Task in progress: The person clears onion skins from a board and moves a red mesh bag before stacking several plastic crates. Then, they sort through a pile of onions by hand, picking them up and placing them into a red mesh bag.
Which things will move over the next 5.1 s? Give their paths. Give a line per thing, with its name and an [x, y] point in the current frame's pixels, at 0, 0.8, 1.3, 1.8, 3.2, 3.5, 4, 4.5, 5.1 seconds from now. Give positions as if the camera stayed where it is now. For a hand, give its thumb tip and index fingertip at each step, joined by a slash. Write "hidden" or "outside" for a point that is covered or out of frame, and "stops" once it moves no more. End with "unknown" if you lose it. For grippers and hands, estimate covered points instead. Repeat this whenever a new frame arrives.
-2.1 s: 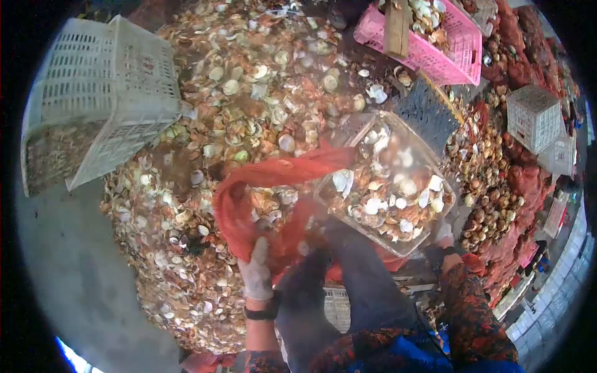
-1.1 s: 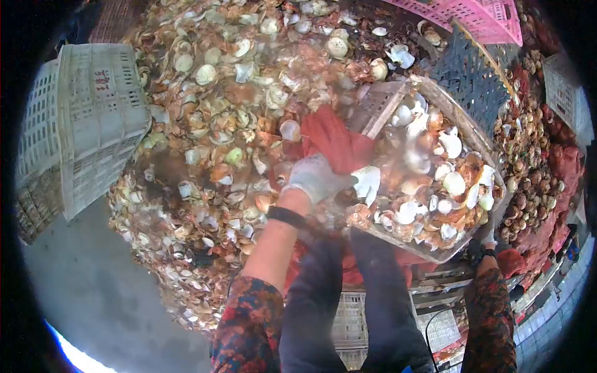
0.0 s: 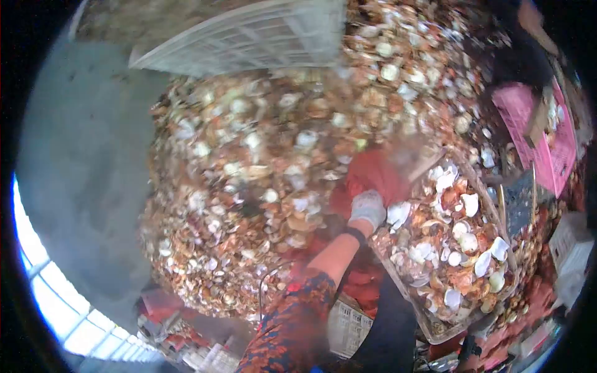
red mesh bag: [370, 182] [143, 352] [192, 311] [203, 290] [231, 339] [204, 340] [118, 332] [66, 332] [97, 333]
dirty beige plastic crate: [446, 244] [181, 274] [161, 192] [189, 168] [302, 221] [285, 220] [216, 198] [91, 186] [195, 195]
batch of onion skins: [452, 244] [111, 260] hidden hidden hidden hidden hidden hidden hidden
left hand: [380, 207]/[376, 203] [112, 319]/[118, 313] [184, 315]/[190, 310] [204, 284]/[204, 282] [246, 347]/[241, 338] [199, 341]/[205, 332] [112, 327]/[112, 323] [63, 330]/[66, 328] [90, 326]/[87, 321]

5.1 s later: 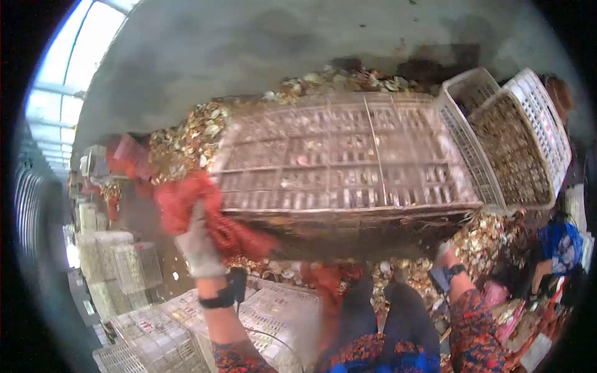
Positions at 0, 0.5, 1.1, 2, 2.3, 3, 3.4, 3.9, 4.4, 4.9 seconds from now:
red mesh bag: [203, 216] [244, 204] [261, 164] [476, 344] outside [361, 370] outside outside outside outside
dirty beige plastic crate: [347, 175] [353, 210] [404, 218] [408, 311] [393, 351] outside stops
left hand: [200, 200]/[185, 184] [249, 191]/[236, 175] [287, 216]/[291, 176] outside outside outside outside outside outside outside
right hand: [431, 256]/[435, 243] [411, 304]/[415, 296] [356, 357]/[362, 353] [295, 343]/[298, 342] [284, 363]/[283, 359] outside outside outside outside outside

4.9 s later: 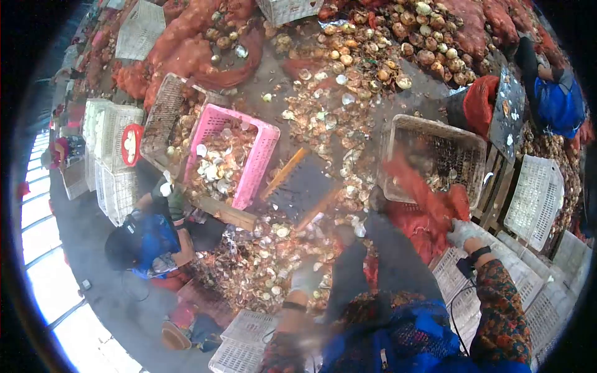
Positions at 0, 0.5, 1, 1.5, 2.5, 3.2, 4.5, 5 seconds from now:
left hand: [325, 268]/[316, 256] [314, 269]/[309, 265] [311, 245]/[304, 239] [273, 209]/[270, 207] [256, 224]/[257, 224] [273, 209]/[272, 209] [270, 131]/[269, 136] [308, 87]/[304, 90]
right hand: [450, 235]/[454, 228] [455, 224]/[458, 220] [450, 229]/[454, 223] [435, 231]/[440, 229] [418, 231]/[420, 231] [453, 230]/[461, 230] [412, 170]/[410, 176] [424, 171]/[422, 175]

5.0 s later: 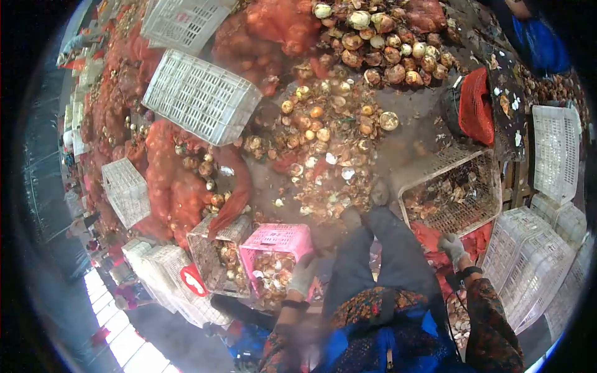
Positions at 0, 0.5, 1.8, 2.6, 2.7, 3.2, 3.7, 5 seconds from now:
pale green pointed onion: hidden hidden hidden hidden [376, 28] [376, 28] [354, 41] [378, 36]
smooth yellow onion: hidden hidden hidden [409, 29] [409, 29] [411, 36] [413, 43] [389, 47]
orange onion: hidden hidden hidden [441, 47] [441, 47] [441, 47] [441, 47] [435, 71]
left hand: [319, 260]/[316, 252] [309, 258]/[304, 249] [334, 69]/[324, 68] [360, 40]/[358, 28] [352, 54]/[352, 42] [370, 35]/[369, 24] [389, 45]/[381, 45] [419, 57]/[411, 56]
right hand: [440, 240]/[439, 242] [431, 236]/[429, 235] [415, 57]/[415, 60] [367, 25]/[370, 23] [360, 51]/[363, 45] [403, 30]/[409, 26] [386, 44]/[391, 39] [438, 61]/[438, 60]

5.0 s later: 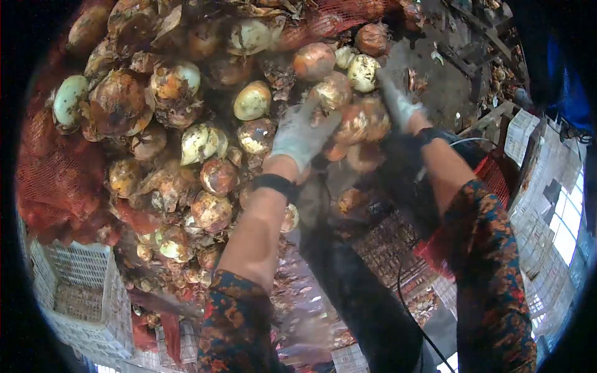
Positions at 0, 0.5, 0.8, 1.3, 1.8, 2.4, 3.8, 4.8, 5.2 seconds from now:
pale green pointed onion: [202, 144] [202, 144] [202, 144] [202, 144] [202, 144] [202, 144] [202, 144] [236, 161] hidden
speckled pale yellow onion: [364, 73] [364, 73] [364, 73] [364, 73] [364, 73] [364, 73] [364, 73] [324, 122] [235, 250]
reddish onion: [314, 62] [314, 62] [314, 62] [314, 62] [314, 62] [314, 62] [314, 62] [300, 152] hidden
orange onion: [368, 119] [282, 169] [282, 169] [283, 150] hidden hidden hidden hidden hidden
left hand: [337, 119]/[314, 101] [276, 238]/[263, 220] [227, 277]/[221, 265] [290, 171]/[297, 147] [281, 236]/[280, 216] [233, 256]/[225, 237] [193, 239]/[188, 223] [281, 172]/[281, 163] [243, 284]/[237, 274]
right hand: [376, 91]/[372, 80] [253, 256]/[250, 248] [276, 268]/[267, 258] [335, 220]/[333, 219] [302, 249]/[303, 219] [325, 183]/[337, 167] [305, 141]/[317, 114] [305, 127]/[313, 112] [223, 251]/[224, 210]

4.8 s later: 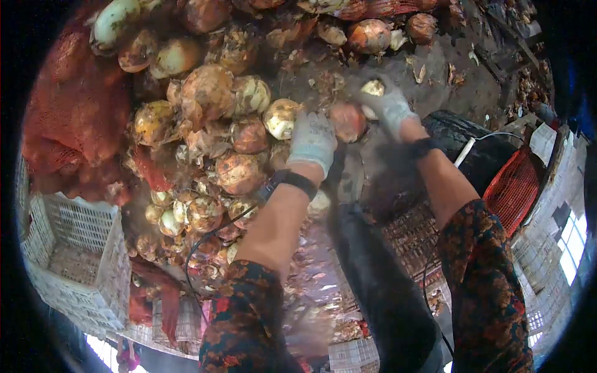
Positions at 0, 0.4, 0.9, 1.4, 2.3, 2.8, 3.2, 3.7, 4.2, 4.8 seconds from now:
speckled pale yellow onion: [373, 95] [266, 214] hidden hidden hidden hidden hidden hidden hidden hidden
left hand: [324, 139]/[324, 130] [266, 256]/[260, 244] [208, 239]/[188, 221] [247, 176]/[239, 158] [219, 214]/[217, 204] [212, 304]/[206, 292] [110, 347]/[86, 341] [70, 289]/[54, 280] [68, 284]/[55, 277] [51, 256]/[41, 256]
right hand: [357, 95]/[363, 84] [255, 212]/[260, 169] [264, 122]/[279, 85] [273, 161]/[256, 144] [243, 211]/[238, 207] [208, 277]/[203, 245] [171, 302]/[157, 273] unknown

